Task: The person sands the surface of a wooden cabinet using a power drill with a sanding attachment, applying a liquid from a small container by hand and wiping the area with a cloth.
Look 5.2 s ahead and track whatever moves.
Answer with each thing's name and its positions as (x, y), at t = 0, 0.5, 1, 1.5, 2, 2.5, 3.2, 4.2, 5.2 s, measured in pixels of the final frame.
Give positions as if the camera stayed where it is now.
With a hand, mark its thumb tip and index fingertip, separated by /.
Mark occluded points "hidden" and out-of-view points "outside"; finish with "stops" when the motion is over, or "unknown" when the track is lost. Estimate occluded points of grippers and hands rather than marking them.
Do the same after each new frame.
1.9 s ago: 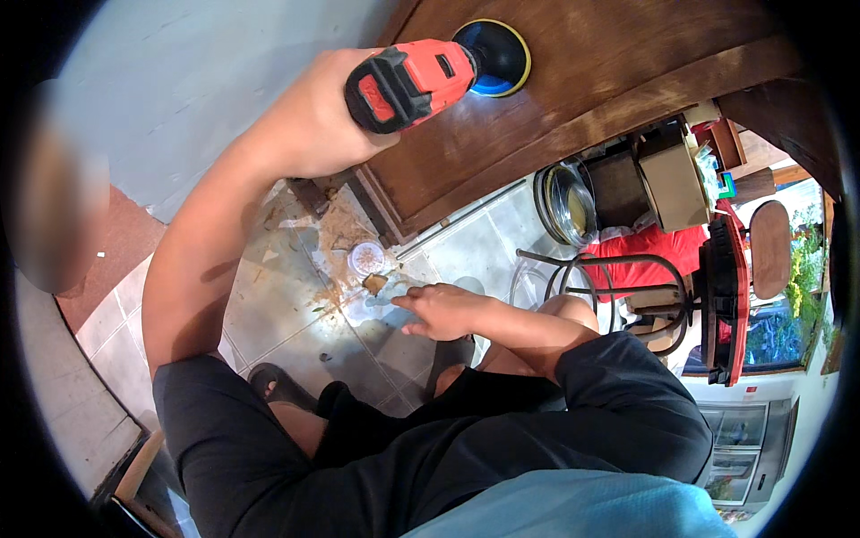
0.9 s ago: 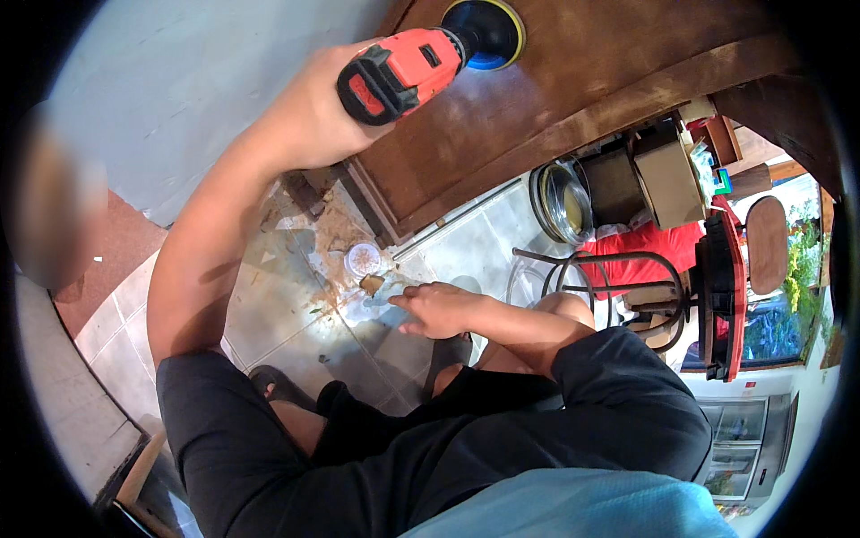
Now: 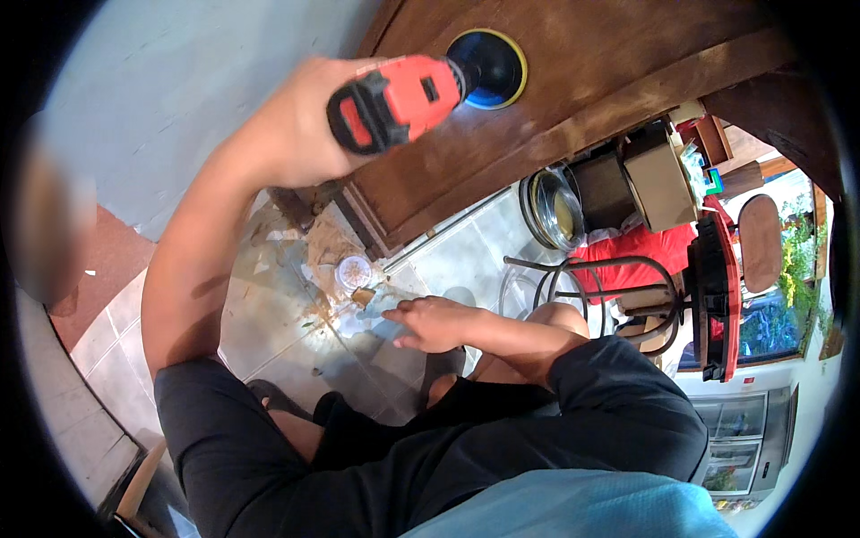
red and black cordless drill with sanding disc: (407, 97) (382, 78) (364, 30) (383, 23) (372, 20) (393, 13) outside (366, 45) (381, 33)
left hand: (374, 140)/(397, 95) (350, 122)/(365, 89) (358, 74)/(364, 57) (368, 64)/(367, 53) (364, 58)/(360, 54) (387, 55)/(379, 45) (450, 38)/(438, 2) (364, 86)/(358, 70) (366, 86)/(360, 58)

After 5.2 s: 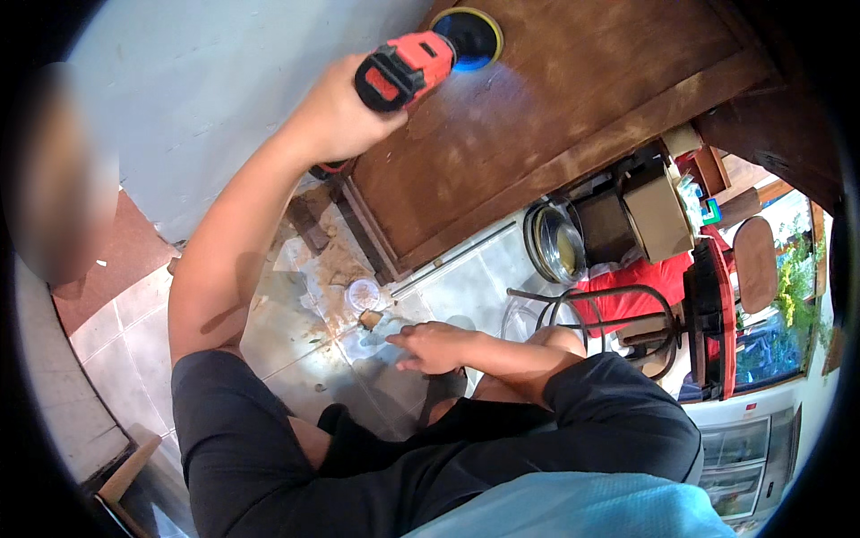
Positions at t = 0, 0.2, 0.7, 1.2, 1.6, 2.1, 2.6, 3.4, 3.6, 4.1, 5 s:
red and black cordless drill with sanding disc: (410, 70) (419, 81) (369, 89) (356, 70) (355, 80) (362, 61) (369, 69) (377, 59) (371, 60) (370, 60) (392, 58)
left hand: (395, 116)/(391, 91) (397, 124)/(394, 96) (369, 127)/(371, 121) (360, 108)/(365, 102) (353, 120)/(367, 111) (371, 94)/(381, 89) (375, 107)/(380, 103) (384, 97)/(387, 95) (382, 96)/(384, 95) (383, 99)/(384, 94) (396, 107)/(398, 102)
right hand: (400, 367)/(389, 338) (399, 369)/(388, 340) (399, 367)/(389, 338) (404, 363)/(395, 336) (397, 358)/(389, 330) (427, 60)/(365, 86) (417, 33)/(366, 44) (421, 26)/(371, 40) (416, 28)/(367, 42) (415, 28)/(367, 42) (438, 29)/(384, 40)

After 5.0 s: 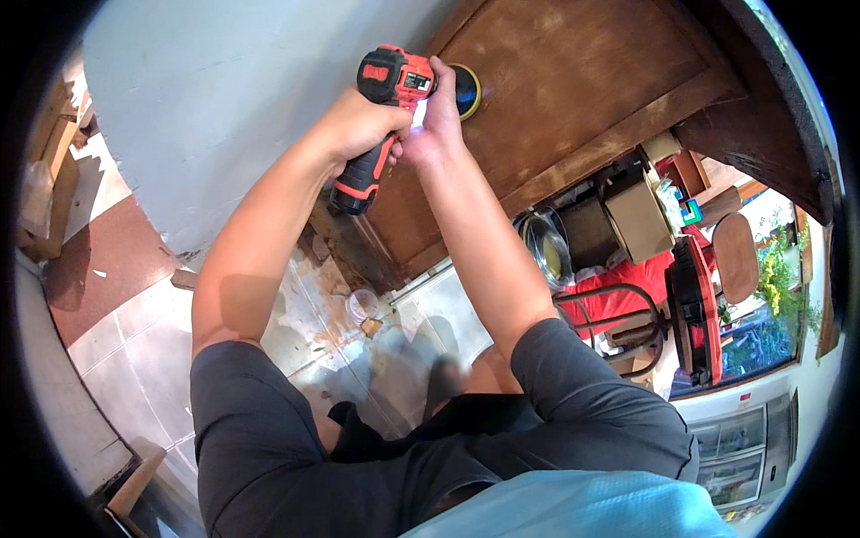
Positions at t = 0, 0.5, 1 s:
red and black cordless drill with sanding disc: (399, 85) (374, 113) (359, 151)
left hand: (404, 130)/(405, 125) (388, 151)/(387, 149) (375, 181)/(375, 176)
right hand: (438, 58)/(391, 67) (410, 84)/(367, 97) (385, 115)/(351, 135)

